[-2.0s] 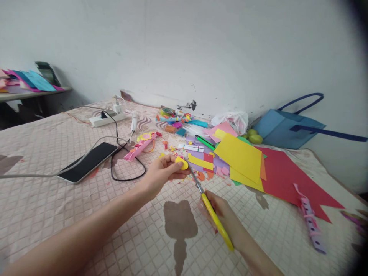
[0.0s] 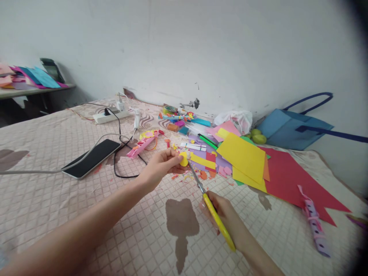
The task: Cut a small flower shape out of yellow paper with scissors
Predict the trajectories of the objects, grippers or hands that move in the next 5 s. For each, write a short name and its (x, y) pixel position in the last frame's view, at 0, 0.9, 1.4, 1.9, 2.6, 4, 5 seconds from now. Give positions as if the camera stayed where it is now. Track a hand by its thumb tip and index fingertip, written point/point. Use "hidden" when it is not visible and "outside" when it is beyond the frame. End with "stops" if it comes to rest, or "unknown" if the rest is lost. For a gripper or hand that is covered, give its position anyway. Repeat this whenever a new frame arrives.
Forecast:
left hand: (185, 157)/(180, 160) (184, 157)/(181, 160) (183, 156)/(180, 159) (183, 155)/(180, 159) (185, 157)/(180, 160) (187, 160)/(182, 164) (190, 162)/(186, 164)

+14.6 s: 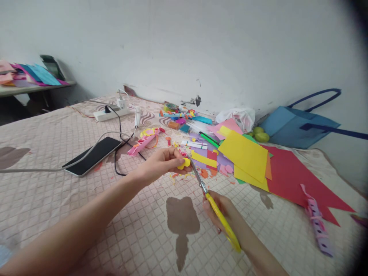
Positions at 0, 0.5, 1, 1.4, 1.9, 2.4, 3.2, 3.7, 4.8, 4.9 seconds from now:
yellow and red handled scissors: (212, 202) (212, 202) (214, 199) (222, 183) (226, 181) (222, 182) (214, 196) (213, 200) stops
yellow paper flower cutout: (185, 163) (184, 164) (185, 165) (194, 178) (200, 189) (201, 190) (192, 175) (187, 168) (184, 170) (184, 170)
left hand: (187, 161)/(181, 163) (187, 162)/(182, 164) (188, 163)/(182, 164) (197, 175)/(191, 178) (200, 185)/(204, 183) (203, 190)/(200, 189) (194, 171)/(188, 173) (189, 164)/(183, 166) (187, 166)/(181, 166) (187, 166)/(181, 166)
right hand: (197, 204)/(205, 210) (198, 204)/(205, 210) (199, 201)/(208, 208) (206, 189)/(210, 193) (208, 188)/(212, 188) (207, 188)/(209, 192) (206, 195)/(203, 205) (203, 205)/(205, 212) (201, 205)/(209, 213) (200, 207)/(210, 213)

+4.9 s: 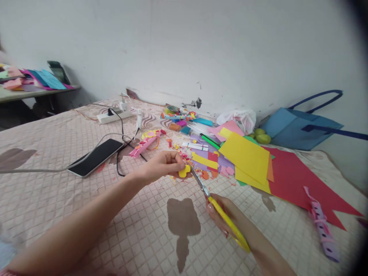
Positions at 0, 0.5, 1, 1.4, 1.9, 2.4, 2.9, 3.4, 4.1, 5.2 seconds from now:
yellow and red handled scissors: (213, 203) (213, 203) (213, 203) (213, 201) (224, 184) (224, 184) (222, 185) (218, 188) (216, 190) (220, 185)
yellow paper flower cutout: (185, 171) (185, 171) (184, 171) (185, 170) (196, 181) (202, 190) (201, 189) (202, 191) (201, 191) (196, 186)
left hand: (187, 167)/(182, 167) (187, 167)/(182, 167) (187, 167)/(181, 167) (187, 167)/(181, 166) (198, 177)/(192, 180) (204, 186)/(199, 191) (204, 189)/(197, 191) (208, 191)/(199, 192) (204, 187)/(199, 188) (201, 190)/(197, 183)
right hand: (201, 208)/(210, 215) (201, 207)/(210, 214) (200, 210)/(213, 215) (206, 202)/(212, 213) (208, 190)/(212, 194) (204, 191)/(210, 192) (203, 191)/(209, 192) (201, 193)/(209, 190) (200, 193)/(209, 187) (202, 190)/(209, 192)

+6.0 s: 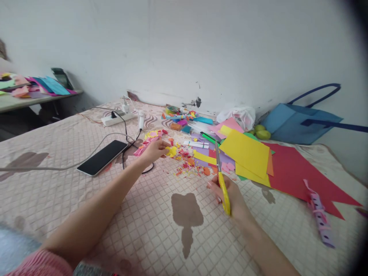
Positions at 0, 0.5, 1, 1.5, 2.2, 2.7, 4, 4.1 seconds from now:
yellow and red handled scissors: (220, 177) (222, 175) (221, 176) (222, 174) (227, 175) stops
yellow paper flower cutout: (169, 150) (168, 149) (165, 146) (166, 147) (157, 135) (162, 138) (192, 169) (190, 168)
small yellow paper piece: (173, 153) (173, 153) (173, 153) (173, 153) (167, 153) (172, 143) (196, 171) (195, 171)
left hand: (171, 152)/(172, 148) (170, 153)/(170, 148) (166, 150)/(166, 145) (169, 149)/(168, 146) (157, 136)/(156, 133) (162, 139)/(161, 137) (195, 167)/(192, 165) (196, 173)/(191, 166)
right hand: (207, 182)/(213, 183) (223, 180)/(226, 181) (222, 180)/(225, 180) (226, 181)/(230, 175) (176, 156)/(169, 154) (178, 145)/(178, 148) (196, 169)/(197, 172) (197, 167)/(197, 172)

